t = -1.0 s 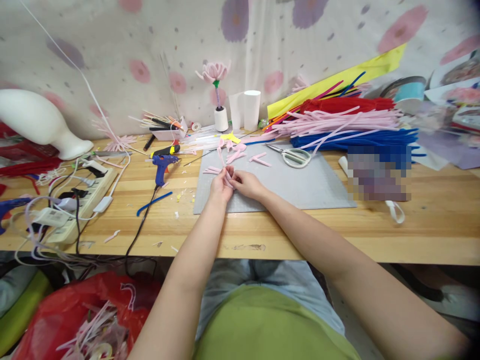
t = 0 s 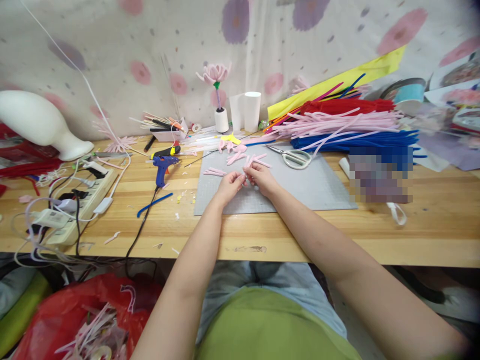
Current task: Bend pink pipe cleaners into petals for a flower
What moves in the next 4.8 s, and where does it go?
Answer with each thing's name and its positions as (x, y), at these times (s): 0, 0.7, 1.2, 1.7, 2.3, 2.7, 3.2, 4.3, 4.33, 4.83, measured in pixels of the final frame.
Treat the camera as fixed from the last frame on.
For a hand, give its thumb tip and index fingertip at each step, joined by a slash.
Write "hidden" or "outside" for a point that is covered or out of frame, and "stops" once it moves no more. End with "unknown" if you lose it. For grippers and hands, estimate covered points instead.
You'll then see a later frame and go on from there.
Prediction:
pink pipe cleaner petal bunch: (246, 170) (239, 173) (244, 174) (242, 175) (242, 176) (244, 176) (243, 171) (232, 174) (232, 174) (229, 177)
left hand: (248, 175)/(245, 181) (240, 180)/(241, 179) (245, 177)/(244, 180) (245, 175)/(243, 178) (243, 173)/(243, 177) (246, 173)/(245, 177) (244, 172)/(245, 172) (231, 162)/(230, 167) (230, 162)/(229, 167) (226, 164)/(226, 166)
right hand: (242, 168)/(249, 174) (240, 175)/(238, 175) (243, 173)/(244, 175) (244, 170)/(248, 173) (251, 164)/(250, 167) (245, 171)/(245, 172) (246, 167)/(247, 170) (236, 166)/(238, 170) (235, 167)/(237, 171) (225, 179)/(228, 181)

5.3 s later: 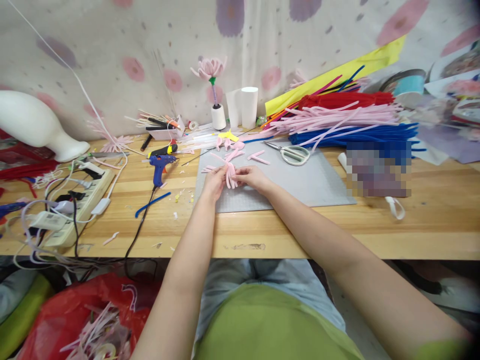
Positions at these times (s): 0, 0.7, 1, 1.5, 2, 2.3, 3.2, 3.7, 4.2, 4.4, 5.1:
pink pipe cleaner petal bunch: (230, 174) (238, 173) (243, 169) (240, 164) (240, 171) (238, 173) (235, 176) (230, 176) (240, 172) (247, 172) (246, 174)
left hand: (228, 165)/(230, 167) (216, 156)/(214, 153) (233, 163)/(235, 164) (241, 158)/(239, 159) (241, 163)/(239, 165) (236, 162)/(234, 165) (231, 164)/(229, 171) unknown
right hand: (229, 179)/(233, 179) (235, 175)/(237, 179) (245, 173)/(245, 177) (242, 169)/(244, 175) (242, 175)/(245, 181) (236, 172)/(241, 178) (235, 177)/(238, 178) (230, 176)/(233, 179) (242, 172)/(248, 173) (249, 163)/(244, 163) (245, 164)/(242, 167)

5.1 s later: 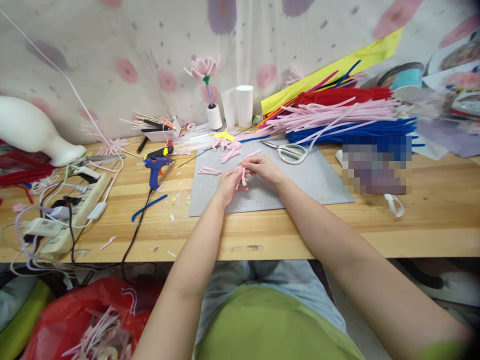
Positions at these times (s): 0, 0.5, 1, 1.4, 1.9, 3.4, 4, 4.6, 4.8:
pink pipe cleaner petal bunch: (242, 175) (241, 172) (243, 172) (243, 173) (241, 173) (234, 177) (234, 171) stops
left hand: (244, 166)/(248, 172) (245, 167)/(246, 173) (244, 167)/(246, 173) (246, 166)/(249, 173) (243, 165)/(246, 172) (230, 165)/(229, 168) (232, 164)/(233, 168) (237, 165)/(239, 165) (237, 163)/(242, 166)
right hand: (241, 165)/(239, 167) (241, 167)/(237, 165) (242, 166)/(242, 168) (242, 165)/(245, 167) (241, 165)/(241, 166) (233, 173)/(237, 176) stops

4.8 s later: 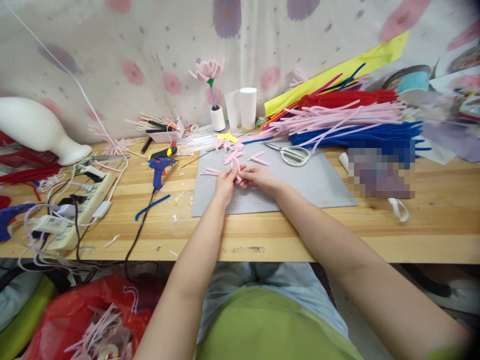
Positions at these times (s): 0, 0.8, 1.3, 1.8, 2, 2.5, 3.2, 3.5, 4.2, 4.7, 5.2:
pink pipe cleaner petal bunch: (237, 171) (247, 172) (248, 171) (246, 172) (246, 170) (248, 170) (247, 169) (247, 171) (233, 166) (231, 168) (242, 169)
left hand: (240, 164)/(245, 167) (251, 173)/(254, 176) (249, 169)/(252, 174) (251, 175)/(252, 178) (250, 174)/(250, 181) (253, 173)/(252, 178) (251, 172)/(250, 179) (245, 167)/(252, 176) (235, 165)/(237, 165) (235, 166)/(238, 166) (246, 173)/(248, 175)
right hand: (235, 174)/(237, 179) (241, 161)/(248, 170) (243, 162)/(250, 168) (242, 161)/(248, 170) (241, 163)/(245, 170) (241, 164)/(245, 171) (241, 162)/(245, 171) (243, 161)/(248, 169) (238, 164)/(242, 165) (235, 175)/(235, 178) (237, 169)/(240, 173)

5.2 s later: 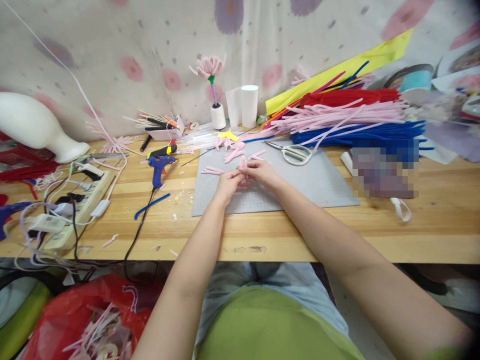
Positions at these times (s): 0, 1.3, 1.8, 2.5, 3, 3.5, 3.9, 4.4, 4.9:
pink pipe cleaner petal bunch: (243, 168) (256, 159) (254, 162) (250, 165) (249, 163) (244, 167) (244, 166) (249, 169) (243, 167)
right hand: (238, 168)/(241, 172) (250, 154)/(253, 164) (250, 161)/(254, 165) (245, 163)/(248, 167) (242, 164)/(245, 169) (246, 164)/(247, 165) (244, 166)/(246, 167) stops

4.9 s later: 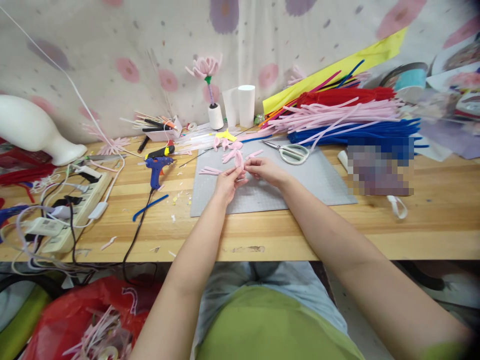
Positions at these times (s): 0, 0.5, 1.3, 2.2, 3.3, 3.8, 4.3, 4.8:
left hand: (242, 167)/(243, 168) (242, 169)/(246, 171) (250, 172)/(249, 172) (243, 170)/(245, 171) (249, 176)/(250, 178) (246, 173)/(250, 174) (244, 176)/(247, 175) (249, 169)/(252, 173)

